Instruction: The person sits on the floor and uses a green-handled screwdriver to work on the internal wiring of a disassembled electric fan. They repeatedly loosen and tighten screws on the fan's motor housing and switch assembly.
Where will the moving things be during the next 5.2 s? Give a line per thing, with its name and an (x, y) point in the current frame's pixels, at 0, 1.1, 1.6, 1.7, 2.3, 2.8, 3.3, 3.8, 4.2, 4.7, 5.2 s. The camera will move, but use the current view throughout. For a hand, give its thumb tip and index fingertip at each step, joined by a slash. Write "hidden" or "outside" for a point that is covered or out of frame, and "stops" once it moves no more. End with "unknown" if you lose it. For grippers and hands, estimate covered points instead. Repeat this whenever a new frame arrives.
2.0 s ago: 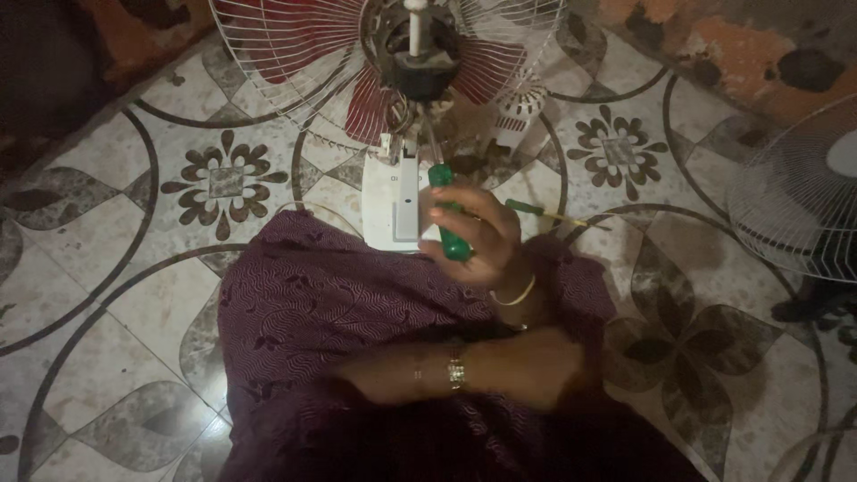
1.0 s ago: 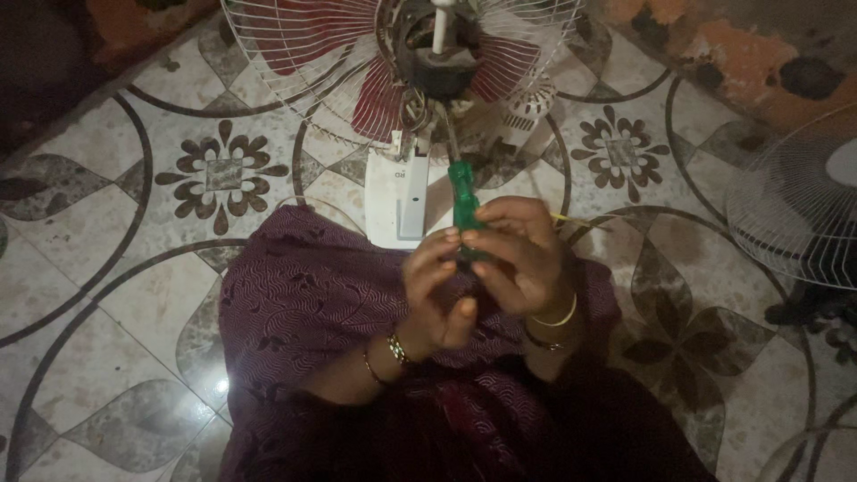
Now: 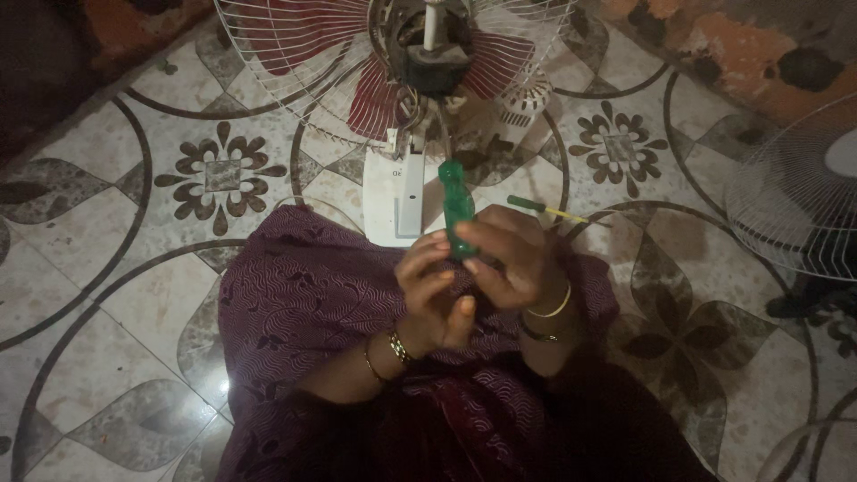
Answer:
left hand: (469, 296)/(450, 271) (478, 296)/(458, 261) (484, 299)/(463, 263) (483, 295)/(463, 259) (482, 297)/(455, 262) (481, 291)/(461, 251) (476, 291)/(437, 258) (479, 287)/(445, 250) (483, 293)/(452, 251) (484, 291)/(450, 244) (487, 296)/(452, 242)
right hand: (465, 262)/(464, 230) (453, 248)/(481, 218) (445, 257)/(469, 215) (447, 245)/(484, 206) (449, 252)/(472, 220) (463, 256)/(487, 217) (472, 244)/(467, 237) (469, 268)/(481, 219) (464, 254)/(481, 224) (466, 265)/(481, 223) (462, 256)/(480, 209)

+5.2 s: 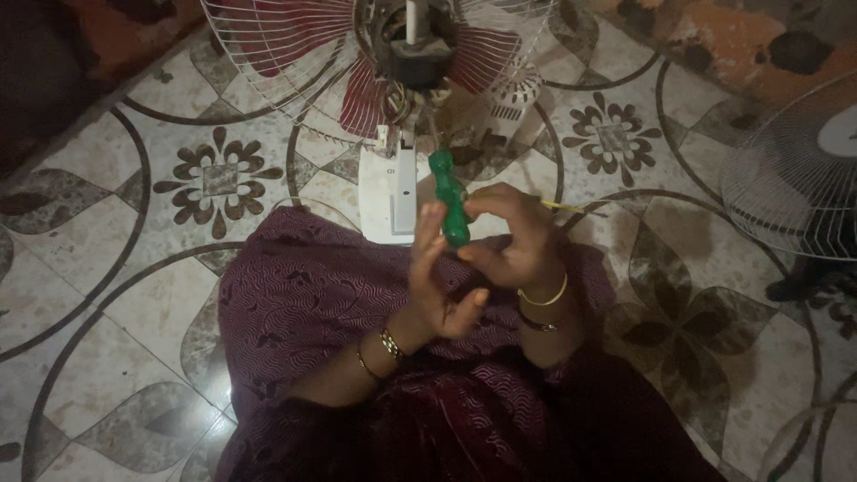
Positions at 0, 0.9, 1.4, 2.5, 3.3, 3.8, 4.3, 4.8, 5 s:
large green-handled screwdriver: (445, 174) (459, 194) (461, 192) (490, 198) (491, 167) (511, 136) (519, 119) (508, 116) (470, 133)
left hand: (480, 289)/(443, 236) (481, 311)/(450, 262) (483, 312)/(454, 276) (503, 264)/(486, 230) (503, 249)/(506, 221) (486, 211)/(483, 179) (451, 97)/(418, 59) (457, 127)/(443, 93) (474, 213)/(471, 184)
right hand: (453, 250)/(470, 203) (468, 238)/(457, 237) (465, 270)/(461, 250) (480, 241)/(471, 219) (482, 233)/(495, 205) (502, 172)/(533, 154) (520, 157)/(550, 136) (502, 151)/(545, 129) (457, 172)/(479, 137)

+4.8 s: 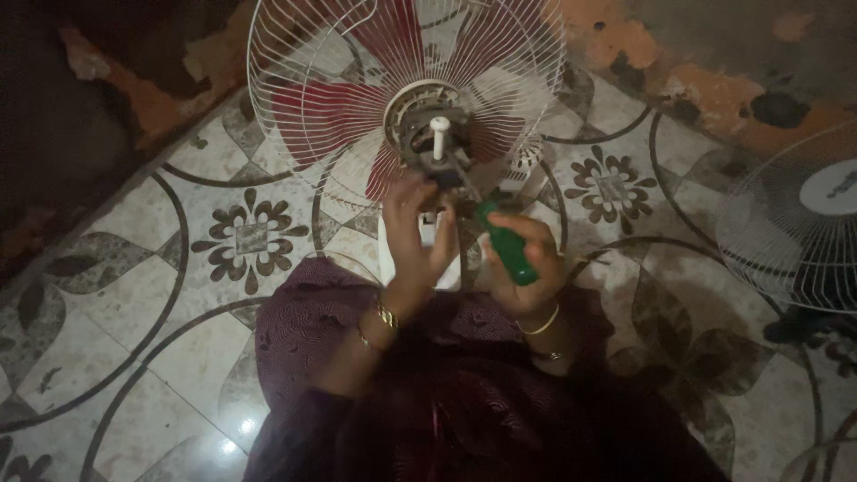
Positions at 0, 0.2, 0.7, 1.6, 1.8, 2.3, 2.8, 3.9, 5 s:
large green-handled screwdriver: (490, 218) (459, 227) (508, 196) (463, 208) (475, 196) (485, 191) (479, 193) (469, 198) (460, 232)
left hand: (449, 214)/(435, 188) (467, 290)/(462, 272) (502, 316)/(506, 273) (428, 178)/(392, 141) (412, 193)/(375, 160) (431, 227)/(414, 197) outside (407, 438)/(412, 407) (465, 246)/(461, 211)
right hand: (488, 243)/(522, 233) (450, 261)/(466, 237) (508, 202)/(524, 174) (462, 243)/(484, 214) (477, 215)/(507, 191) (515, 232)/(529, 191) (498, 224)/(518, 193) (472, 216)/(488, 190) (465, 279)/(473, 236)

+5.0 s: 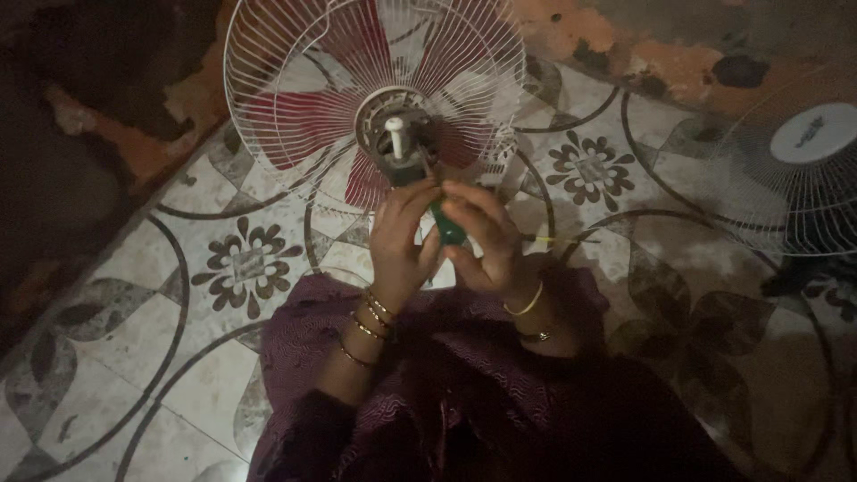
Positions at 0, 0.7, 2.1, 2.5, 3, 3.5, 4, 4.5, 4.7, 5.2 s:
large green-handled screwdriver: (438, 204) (438, 184) (448, 206) (451, 193) (453, 200) (465, 198) (468, 190) stops
left hand: (445, 218)/(438, 185) (448, 230)/(446, 191) (466, 238)/(457, 195) (469, 236)/(460, 195) (471, 231)/(462, 194) (481, 230)/(475, 190) (485, 227)/(475, 187) (489, 230)/(483, 182) (484, 225)/(476, 176) (482, 225)/(477, 175)
right hand: (446, 248)/(449, 204) (435, 241)/(446, 223) (452, 269)/(466, 218) (460, 232)/(473, 207) (468, 255)/(465, 212) (470, 233)/(462, 200) (480, 217)/(477, 186) (479, 217)/(481, 189) (478, 218)/(481, 190) (489, 202)/(495, 173)

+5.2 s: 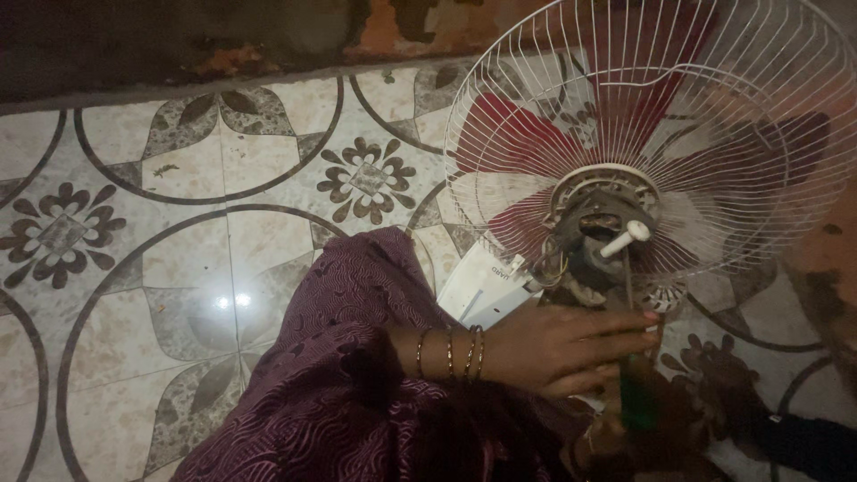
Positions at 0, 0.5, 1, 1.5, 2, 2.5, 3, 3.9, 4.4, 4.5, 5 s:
large green-handled screwdriver: (632, 344) (634, 338) (626, 334) (632, 336) (633, 339) (638, 333) (629, 335) (598, 412) (493, 326) (484, 311) (484, 300)
left hand: (606, 377)/(650, 339) (611, 388)/(649, 339) (609, 382)/(643, 330) (601, 365)/(642, 329) (618, 366)/(657, 328) (620, 367)/(652, 327) (596, 405)/(631, 361) (519, 412)/(547, 381) (486, 340)/(492, 312) (468, 338)/(482, 310) (458, 310)/(464, 307)
right hand: (642, 377)/(676, 362) (643, 374)/(675, 364) (647, 372)/(682, 366) (621, 365)/(652, 362) (625, 366)/(651, 367) (620, 419)/(665, 400) (606, 408)/(652, 378) (570, 468)/(619, 474) (473, 350)/(499, 349) (458, 335)/(480, 335) (456, 326)/(470, 326)

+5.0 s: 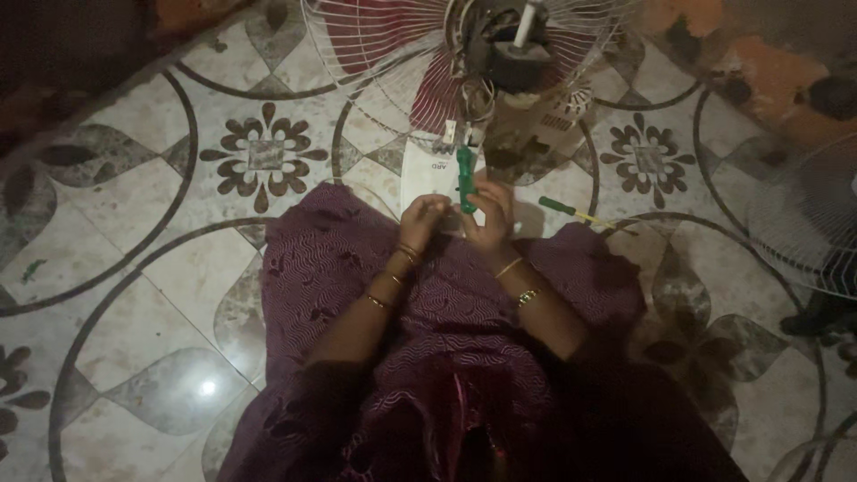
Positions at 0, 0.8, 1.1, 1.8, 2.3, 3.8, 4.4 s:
large green-handled screwdriver: (466, 163) (499, 181) (477, 164) (454, 137) (454, 111) (479, 159) (573, 173)
left hand: (442, 203)/(445, 199) (438, 205)/(443, 199) (434, 194)/(440, 192) (452, 175)/(451, 147) (442, 169)/(456, 122) (468, 236)/(467, 153) (543, 298)/(564, 245)
right hand: (456, 206)/(470, 192) (509, 219)/(538, 203) (478, 198)/(500, 190) (457, 164)/(471, 159) (457, 161)/(460, 163) (455, 189)/(475, 161) (550, 202)/(590, 190)

